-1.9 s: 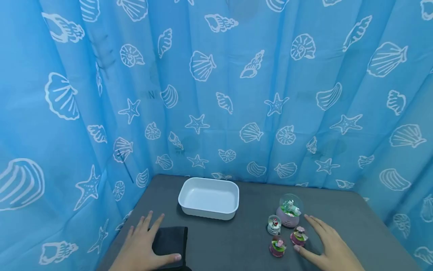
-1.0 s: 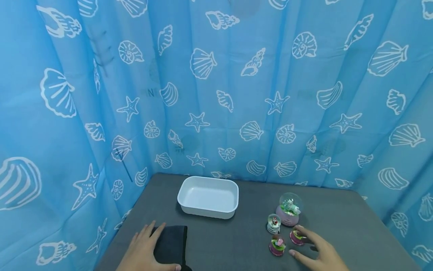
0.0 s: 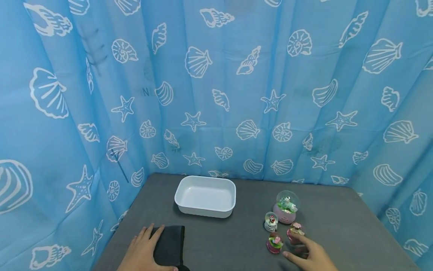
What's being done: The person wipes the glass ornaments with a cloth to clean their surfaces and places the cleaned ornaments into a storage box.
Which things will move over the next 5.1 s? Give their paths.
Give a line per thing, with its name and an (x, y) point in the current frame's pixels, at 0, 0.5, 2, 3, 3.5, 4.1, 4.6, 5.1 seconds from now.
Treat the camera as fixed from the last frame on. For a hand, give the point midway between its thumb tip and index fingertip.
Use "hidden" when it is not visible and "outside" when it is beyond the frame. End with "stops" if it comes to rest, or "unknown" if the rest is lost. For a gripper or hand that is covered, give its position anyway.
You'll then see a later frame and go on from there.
dark gray cloth: (168, 245) (168, 245) (168, 245) (172, 245) (174, 245) (176, 245) (179, 247) (181, 249)
small snow globe with bright pink base: (275, 243) (275, 243) (275, 243) (275, 243) (274, 243) (273, 241) (269, 239) (265, 241)
left hand: (172, 245) (173, 246) (172, 246) (173, 250) (177, 251) (179, 252) (181, 252) (187, 252)
right hand: (290, 243) (288, 244) (281, 245) (279, 248) (277, 245) (277, 245) (274, 241) (270, 242)

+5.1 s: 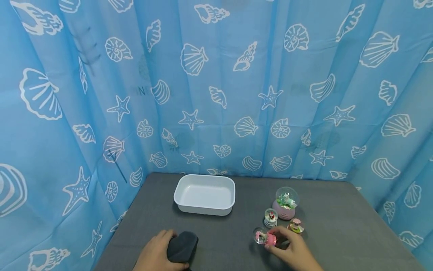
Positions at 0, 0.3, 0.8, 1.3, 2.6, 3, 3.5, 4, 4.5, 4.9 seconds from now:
dark gray cloth: (181, 248) (181, 249) (188, 251) (198, 249) (218, 254) (220, 252) (219, 253) (223, 253) stops
small snow globe with bright pink base: (265, 238) (263, 239) (258, 240) (251, 242) (239, 247) (238, 245) (237, 240) (239, 237) (237, 240) (236, 241)
left hand: (187, 251) (186, 252) (191, 250) (202, 245) (224, 253) (228, 251) (227, 250) (228, 242) stops
right hand: (270, 239) (269, 240) (265, 242) (258, 243) (245, 246) (246, 243) (243, 240) stops

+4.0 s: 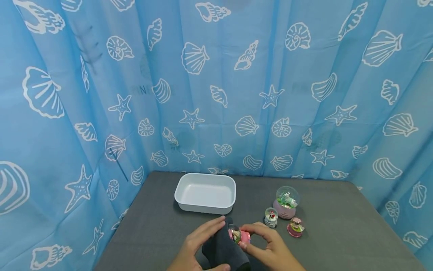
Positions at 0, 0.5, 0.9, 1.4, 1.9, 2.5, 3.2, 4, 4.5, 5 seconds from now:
dark gray cloth: (223, 252) (225, 252) (225, 252) (226, 253) (227, 252) (228, 233) (233, 222) (230, 222) stops
small snow globe with bright pink base: (239, 236) (237, 239) (236, 240) (237, 240) (239, 238) (232, 219) (238, 207) stops
left hand: (229, 241) (227, 238) (228, 238) (229, 238) (231, 239) (226, 219) (234, 207) (229, 207) stops
right hand: (244, 236) (243, 238) (243, 239) (245, 240) (249, 232) (245, 217) (252, 206) (248, 206) stops

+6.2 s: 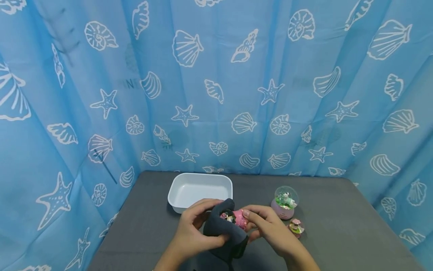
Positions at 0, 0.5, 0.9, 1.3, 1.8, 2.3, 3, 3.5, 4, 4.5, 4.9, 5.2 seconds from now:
small snow globe with bright pink base: (235, 218) (232, 219) (231, 218) (231, 219) (233, 218) (236, 220) (240, 223) (247, 222) (258, 215) (250, 216) (248, 218) (244, 217)
right hand: (244, 214) (245, 216) (245, 216) (245, 221) (245, 224) (250, 220) (254, 225) (261, 220) (260, 206) (255, 210) (255, 214) (253, 214)

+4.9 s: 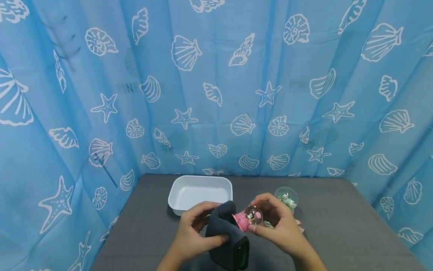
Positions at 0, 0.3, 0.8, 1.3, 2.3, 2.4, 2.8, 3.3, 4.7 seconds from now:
small snow globe with bright pink base: (248, 218) (244, 217) (240, 217) (235, 218) stops
right hand: (255, 214) (252, 214) (253, 209) (251, 216) (250, 217) (250, 215) (250, 214) (251, 215) (250, 221)

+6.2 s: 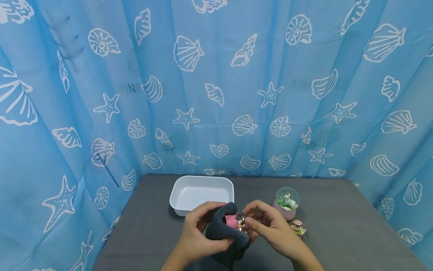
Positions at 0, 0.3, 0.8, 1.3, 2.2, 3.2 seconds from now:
dark gray cloth: (227, 234) (227, 234) (227, 233) (227, 234) (229, 234) (206, 241)
small snow globe with bright pink base: (237, 222) (237, 221) (236, 218) (236, 219) (242, 215) (229, 207)
left hand: (233, 220) (231, 219) (230, 217) (230, 217) (230, 217) (205, 227)
right hand: (250, 216) (250, 216) (250, 218) (250, 221) (255, 215) (237, 207)

